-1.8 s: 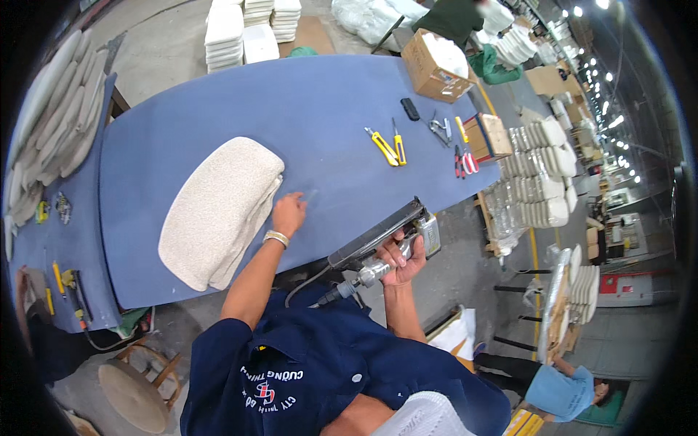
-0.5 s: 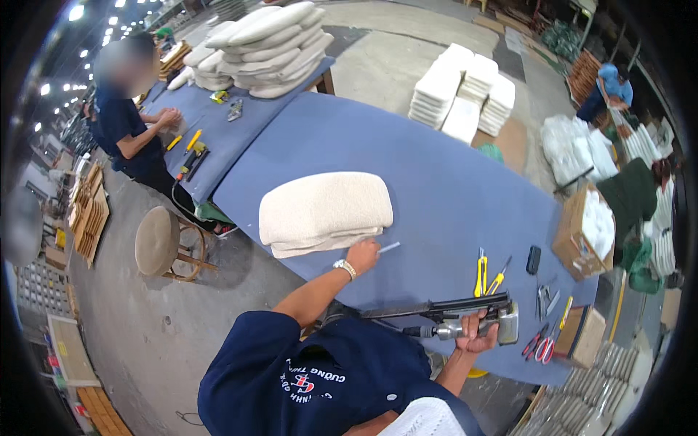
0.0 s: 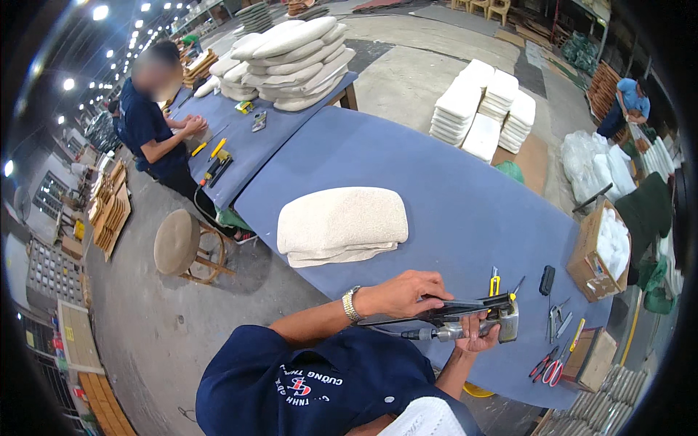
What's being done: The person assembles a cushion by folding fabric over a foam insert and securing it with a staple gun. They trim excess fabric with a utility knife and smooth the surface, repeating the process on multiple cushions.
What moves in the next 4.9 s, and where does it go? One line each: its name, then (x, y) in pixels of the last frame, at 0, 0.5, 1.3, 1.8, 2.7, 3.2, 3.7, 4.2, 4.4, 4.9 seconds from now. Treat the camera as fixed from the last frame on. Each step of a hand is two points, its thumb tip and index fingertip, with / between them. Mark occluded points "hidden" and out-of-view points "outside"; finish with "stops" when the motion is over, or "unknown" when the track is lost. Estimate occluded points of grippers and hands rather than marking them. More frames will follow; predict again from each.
silver pneumatic staple gun: (467, 319) (474, 311) (448, 295) (452, 299) (471, 283) (444, 291) (422, 297) (441, 297) (446, 299) (449, 305)
left hand: (439, 307)/(453, 299) (444, 307)/(457, 288) (434, 297)/(442, 276) (418, 311)/(424, 292) (425, 274)/(432, 227) outside unknown
right hand: (500, 330)/(486, 311) (497, 325)/(486, 301) (496, 293)/(480, 279) (497, 295)/(481, 291) (482, 276)/(476, 267) (434, 296)/(445, 286) (427, 305)/(436, 292) (442, 307)/(457, 299) (452, 298)/(468, 294) (432, 245)/(442, 245)

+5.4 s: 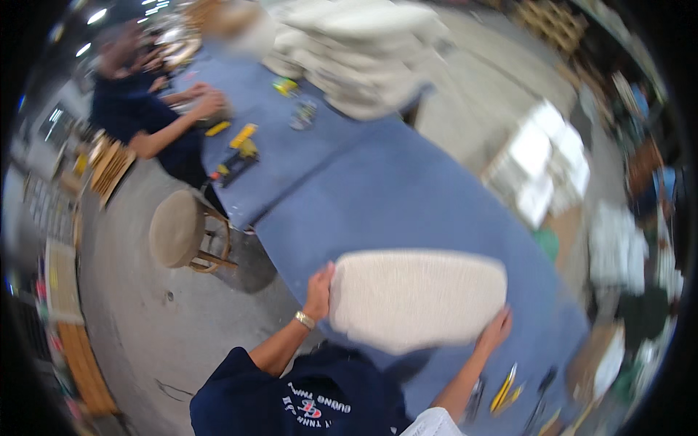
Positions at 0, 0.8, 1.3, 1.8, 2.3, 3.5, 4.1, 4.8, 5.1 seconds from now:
silver pneumatic staple gun: (474, 400) (474, 400) (474, 400) (474, 400) (474, 400) (476, 394) (476, 393) (431, 391) (430, 393)
cream fabric-covered cushion: (418, 298) (441, 340) (429, 332) (411, 359) (414, 366) (416, 357) (413, 358) (428, 356) (429, 355)
left hand: (332, 265)/(341, 269) (385, 353)/(390, 323) (373, 320)/(379, 311) (375, 330)/(378, 323) (436, 330)/(441, 321) (421, 365)/(431, 333) (424, 365)/(434, 332) (407, 364)/(423, 331) (404, 368)/(423, 334)
right hand: (506, 313)/(502, 311) (457, 362)/(454, 356) (468, 343)/(453, 333) (426, 349)/(415, 351) (414, 359)/(417, 368) (463, 379)/(464, 373) (472, 393)/(481, 386) (417, 395)/(438, 375) (417, 395)/(436, 375)

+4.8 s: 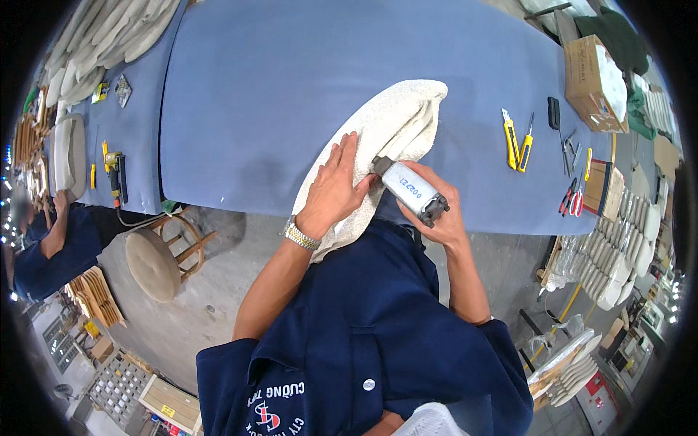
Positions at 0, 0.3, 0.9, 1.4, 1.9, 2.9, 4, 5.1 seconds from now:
silver pneumatic staple gun: (412, 190) (414, 194) (413, 200) (411, 202) (408, 204) (404, 215) (399, 222) (395, 200)
cream fabric-covered cushion: (373, 153) (374, 153) (375, 152) (373, 153) (375, 153) (372, 160) (370, 160) (358, 152)
left hand: (368, 179)/(351, 133) (368, 185)/(353, 135) (365, 186)/(354, 134) (367, 187)/(356, 133) (368, 190)/(360, 133) (362, 204)/(348, 149) (358, 199)/(349, 145) (353, 206)/(323, 160)
right hand: (402, 204)/(405, 166) (402, 206)/(402, 167) (403, 211)/(401, 170) (401, 210)/(398, 172) (396, 214)/(392, 174) (394, 221)/(389, 184) (387, 230)/(383, 193) (384, 214)/(377, 178)

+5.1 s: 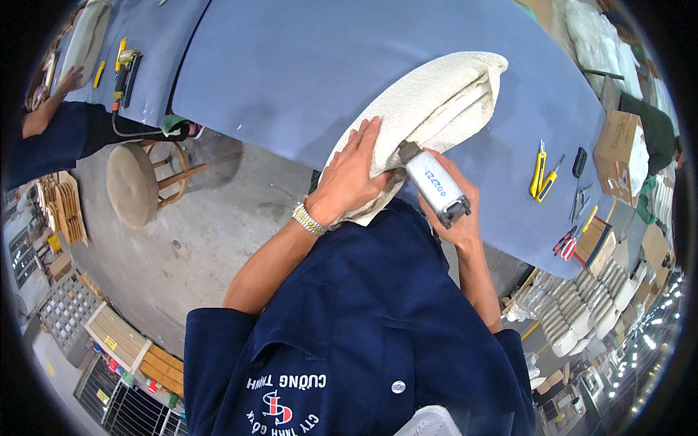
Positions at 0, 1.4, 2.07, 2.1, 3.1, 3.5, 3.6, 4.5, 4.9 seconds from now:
silver pneumatic staple gun: (434, 183) (425, 197) (423, 208) (422, 206) (416, 213) (413, 214) (413, 215) (403, 223) (399, 230)
left hand: (387, 175)/(372, 118) (382, 181)/(377, 121) (385, 195)/(380, 126) (382, 196)/(376, 125) (379, 191)/(371, 131) (379, 195)/(376, 132) (382, 202)/(380, 130) (368, 204)/(353, 147) (363, 203)/(352, 146)
right hand: (422, 193)/(428, 155) (412, 205)/(416, 165) (409, 213)/(411, 173) (408, 212)/(411, 172) (406, 216)/(407, 178) (401, 222)/(401, 184) (402, 221)/(401, 182) (392, 227)/(393, 191) (391, 232)/(391, 194)

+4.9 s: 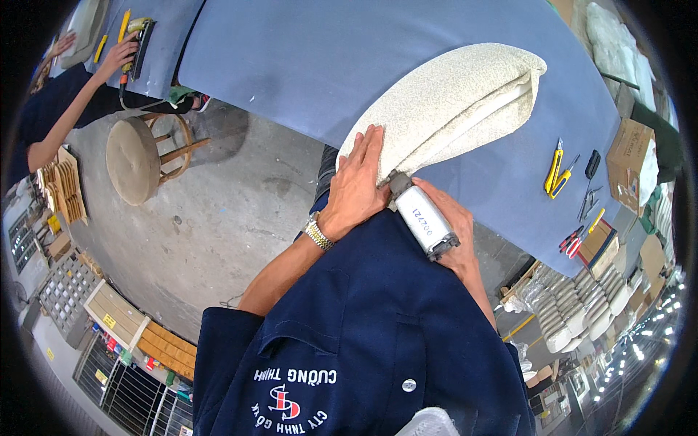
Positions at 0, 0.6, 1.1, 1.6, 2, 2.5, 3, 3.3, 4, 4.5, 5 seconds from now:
silver pneumatic staple gun: (423, 217) (405, 215) (411, 216) (405, 213) (408, 220) (400, 219) (393, 230) (390, 221) (516, 177) (539, 181) (539, 181)
cream fabric-covered cushion: (438, 114) (435, 115) (438, 101) (434, 101) (433, 101) (434, 102) (433, 100) (434, 102) (437, 96) (429, 92) (464, 47)
left hand: (384, 186)/(377, 126) (381, 194)/(374, 126) (378, 189)/(359, 129) (380, 197)/(364, 136) (381, 195)/(367, 135) (379, 195)/(365, 135) (369, 194)/(354, 139) (366, 198)/(358, 144) (375, 187)/(357, 138) (387, 179)/(361, 132) (430, 189)/(411, 118)
right hand: (414, 219)/(417, 180) (401, 213)/(405, 173) (404, 215)/(405, 167) (409, 226)/(406, 179) (414, 226)/(408, 185) (406, 222)/(402, 182) (402, 227)/(398, 183) (400, 233)/(393, 187) (489, 177)/(503, 151) (468, 68)/(459, 77) (504, 13)/(490, 8)

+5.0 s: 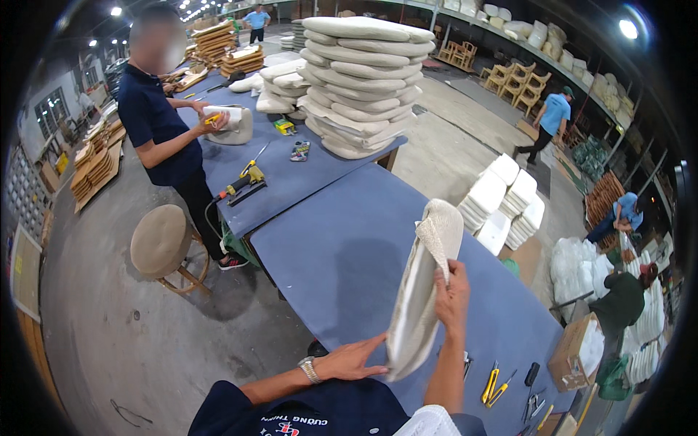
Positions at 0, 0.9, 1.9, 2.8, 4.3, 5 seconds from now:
cream fabric-covered cushion: (422, 289) (396, 317) (369, 278) (384, 289) (414, 289) (414, 294)
yellow utility knife: (491, 384) (491, 384) (491, 384) (490, 374) (462, 263) (447, 252)
left hand: (387, 370)/(386, 330) (354, 313)/(345, 304) (344, 315)/(326, 287) (383, 336)/(374, 304) (425, 241)/(419, 245) (420, 241)/(416, 251)
right hand: (443, 270)/(439, 269) (404, 311)/(410, 306) (486, 384)/(499, 379) (477, 386)/(489, 385) (451, 271)/(449, 277) (432, 255)/(438, 259)

